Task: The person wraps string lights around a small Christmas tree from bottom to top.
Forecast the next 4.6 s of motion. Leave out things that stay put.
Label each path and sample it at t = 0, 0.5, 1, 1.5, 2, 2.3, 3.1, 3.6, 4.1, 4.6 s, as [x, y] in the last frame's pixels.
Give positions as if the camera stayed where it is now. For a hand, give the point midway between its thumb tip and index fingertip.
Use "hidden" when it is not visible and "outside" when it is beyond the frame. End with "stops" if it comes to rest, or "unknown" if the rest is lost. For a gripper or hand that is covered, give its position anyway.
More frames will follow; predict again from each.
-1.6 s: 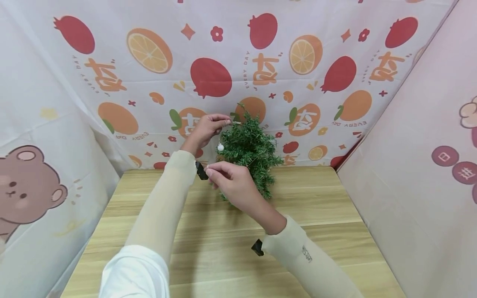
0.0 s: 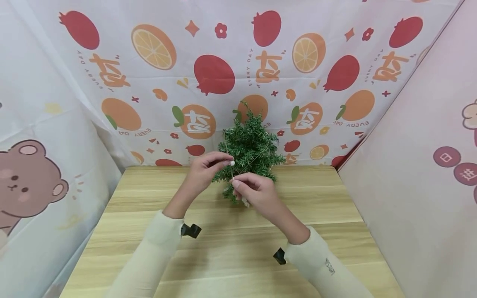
string lights with white ball bulbs: [232, 164] [242, 168] [243, 163] [249, 147] [259, 132] [260, 129] [261, 133] [258, 140] [256, 144] [255, 147]
left hand: [217, 161] [227, 165] [227, 162] [231, 146] [242, 129] [245, 126] [247, 129] [245, 136] [242, 140] [239, 140]
right hand: [219, 185] [239, 178] [265, 166] [269, 145] [260, 117] [254, 108] [260, 104] [265, 115] [264, 124] [263, 123]

